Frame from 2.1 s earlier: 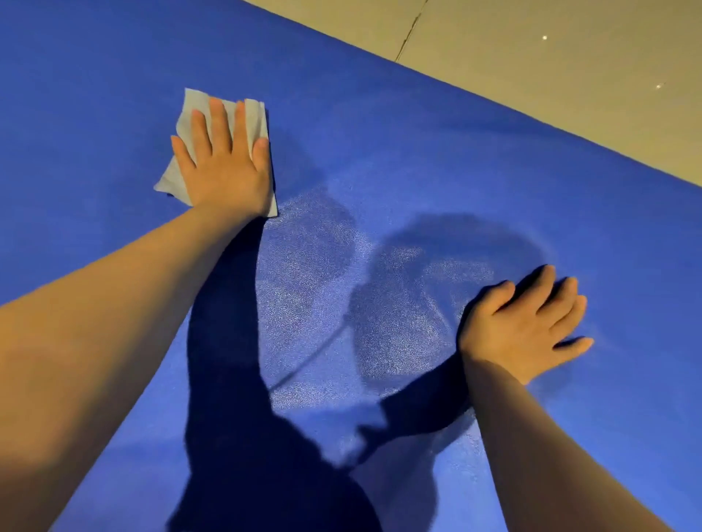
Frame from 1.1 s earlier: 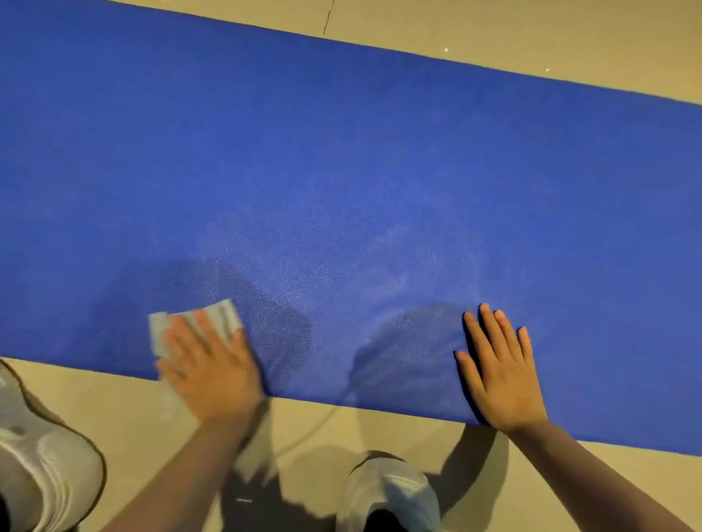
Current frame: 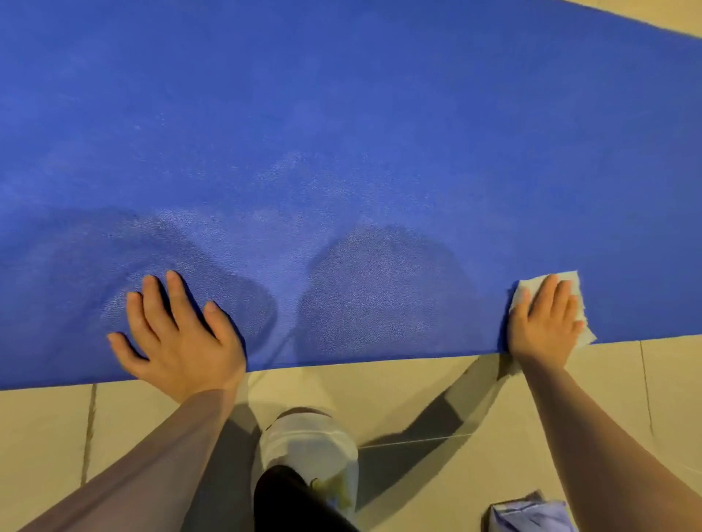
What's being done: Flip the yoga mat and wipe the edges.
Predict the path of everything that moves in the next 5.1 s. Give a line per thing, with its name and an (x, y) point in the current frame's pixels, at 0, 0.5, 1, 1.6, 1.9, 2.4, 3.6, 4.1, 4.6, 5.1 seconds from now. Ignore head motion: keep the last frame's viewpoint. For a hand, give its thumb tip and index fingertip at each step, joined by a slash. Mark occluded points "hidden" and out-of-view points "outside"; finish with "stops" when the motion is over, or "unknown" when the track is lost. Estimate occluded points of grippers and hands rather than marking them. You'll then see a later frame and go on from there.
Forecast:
white cleaning wipe: (552, 313) (472, 303) (364, 307) (517, 235) (331, 243) (516, 254) (379, 297) (455, 316) (417, 316) (427, 329)
blue yoga mat: (318, 176) (318, 176) (318, 176) (318, 176) (318, 176) (318, 176) (318, 176) (318, 176) (305, 163) (309, 165)
left hand: (197, 305)/(163, 280) (202, 306)/(164, 280) (202, 307)/(165, 281) (204, 307)/(168, 282) (205, 306)/(168, 282) (205, 307)/(168, 281) (206, 308)/(169, 281) (222, 306)/(176, 283) (291, 369)/(294, 298) (293, 350)/(284, 328)
right hand: (531, 287)/(555, 283) (439, 300)/(457, 273) (309, 320)/(317, 275) (484, 205)/(512, 201) (276, 261)/(287, 220) (484, 224)/(521, 217) (329, 319)/(341, 273) (402, 312)/(433, 272) (362, 363)/(372, 291) (399, 379)/(385, 317)

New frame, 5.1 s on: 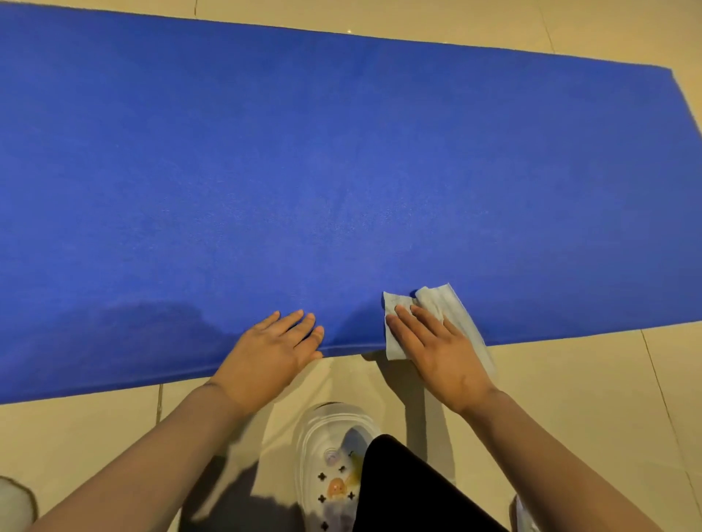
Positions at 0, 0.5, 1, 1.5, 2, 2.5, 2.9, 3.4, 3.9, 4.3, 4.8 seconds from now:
white cleaning wipe: (434, 327) (426, 364) (465, 287) (295, 211) (450, 195) (399, 157) (339, 132) (406, 140) (429, 123) (310, 197) (455, 189)
blue yoga mat: (324, 197) (322, 222) (312, 235) stops
left hand: (321, 344)/(311, 332) (294, 380)/(287, 369) (270, 286)/(253, 259) stops
right hand: (414, 375)/(396, 318) (401, 390)/(388, 359) (414, 304)/(453, 266) (262, 214)/(267, 194) (436, 189)/(445, 197) (377, 165)/(393, 146) (304, 147)/(314, 129) (404, 139)/(406, 142) (451, 104)/(447, 108) (292, 209)/(285, 205) (434, 172)/(461, 164)

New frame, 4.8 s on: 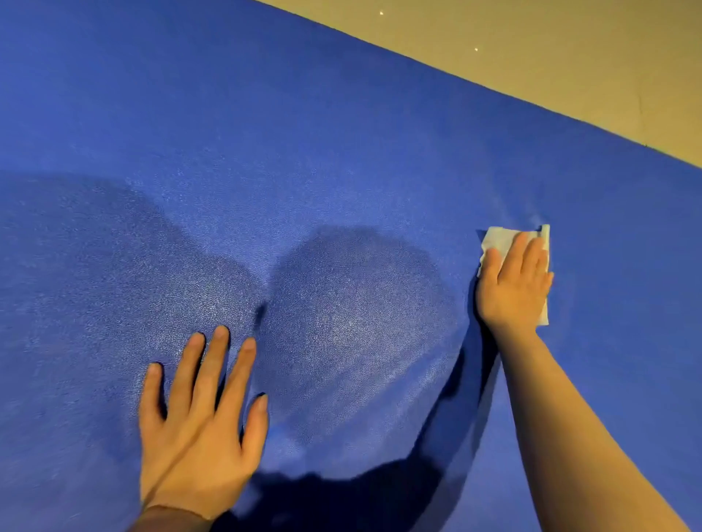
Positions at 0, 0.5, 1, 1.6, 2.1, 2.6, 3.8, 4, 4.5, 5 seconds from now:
white cleaning wipe: (516, 272) (371, 131) (433, 133) (499, 94) (275, 83) (452, 149) (473, 295) (463, 330) (442, 500) outside
blue yoga mat: (318, 280) (318, 280) (318, 280) (318, 280) (318, 280) (318, 280) (318, 280) (318, 280) (302, 267) (330, 258)
left hand: (252, 390)/(238, 338) (254, 388)/(240, 334) (252, 385)/(238, 334) (250, 379)/(240, 333) (255, 384)/(243, 329) (255, 390)/(243, 335) (232, 504)/(230, 437) outside/(232, 478) outside/(198, 511) outside
right hand: (496, 248)/(526, 238) (323, 146)/(340, 119) (405, 114)/(392, 128) (485, 102)/(507, 86) (260, 117)/(254, 95) (464, 187)/(457, 136) (478, 327)/(482, 320) (470, 363)/(470, 359) outside outside

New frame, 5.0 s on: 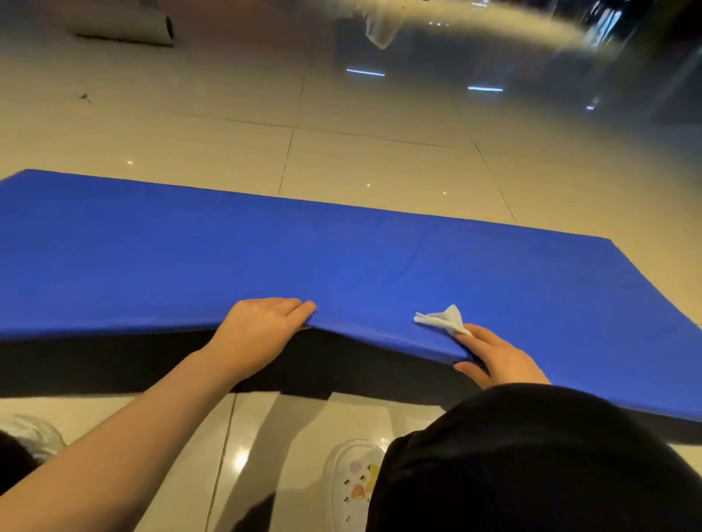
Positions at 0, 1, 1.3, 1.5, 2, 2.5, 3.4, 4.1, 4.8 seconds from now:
white cleaning wipe: (444, 321) (300, 186) (293, 323) (303, 318) (354, 238) (396, 261) (471, 235) (475, 248) (269, 278)
blue yoga mat: (340, 269) (212, 198) (220, 270) (238, 282) stops
left hand: (297, 323)/(306, 305) (59, 193)/(63, 165) (117, 341)/(129, 331) (152, 328)/(160, 311) (320, 213)/(313, 173) (369, 266)/(397, 133) (400, 221)/(408, 211) (411, 224)/(411, 164) (211, 274)/(210, 236)
right hand: (454, 363)/(448, 328) (305, 229)/(305, 212) (298, 350)/(296, 342) (310, 318)/(303, 322) (344, 203)/(323, 174) (417, 216)/(450, 215) (569, 173)/(590, 177) (587, 216)/(553, 190) (340, 256)/(308, 207)

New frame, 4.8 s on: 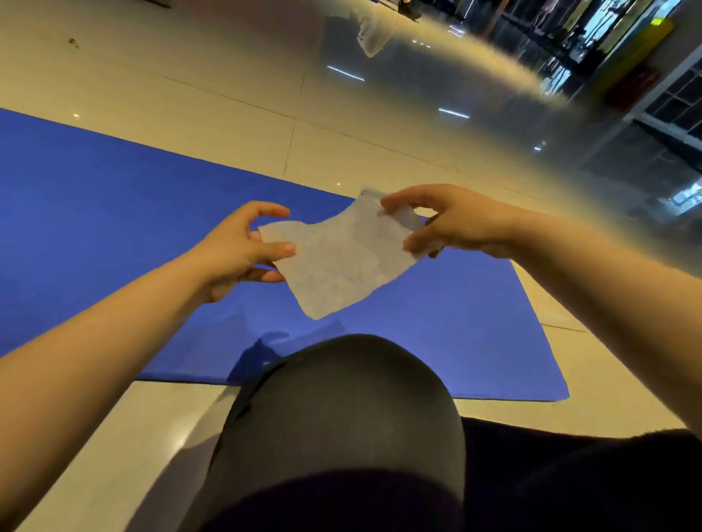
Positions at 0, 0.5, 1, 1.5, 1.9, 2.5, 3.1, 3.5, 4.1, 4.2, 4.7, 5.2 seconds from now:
white cleaning wipe: (342, 256) (335, 338) (334, 335) (352, 352) (307, 351) (334, 343) (404, 335) (285, 349) (359, 354) (308, 355) (396, 361) (307, 320)
left hand: (294, 247)/(292, 216) (250, 333)/(238, 314) (233, 342)/(226, 323) stops
right hand: (406, 245)/(381, 204) (359, 363)/(364, 341) (314, 332)/(317, 316) (334, 359)/(331, 336) (284, 358)/(279, 338) (309, 340)/(319, 323) (386, 323)/(405, 319) (274, 352)/(266, 338) (338, 371)/(338, 341) (297, 372)/(285, 352) (377, 366)/(378, 348) (295, 321)/(294, 303)

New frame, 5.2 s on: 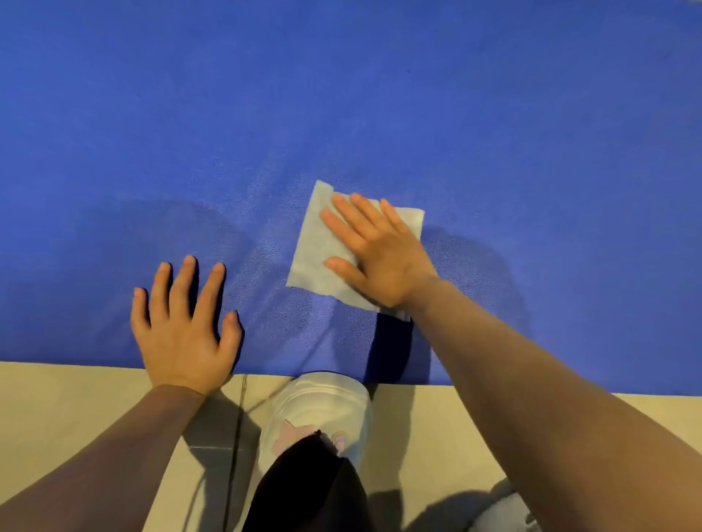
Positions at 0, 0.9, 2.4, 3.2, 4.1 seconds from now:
white cleaning wipe: (354, 250) (454, 295) (340, 280) (455, 328) (506, 288)
right hand: (332, 257)/(333, 217) (438, 293)/(451, 254) (307, 278)/(314, 241) (412, 368)/(405, 307) (447, 297)/(474, 244)

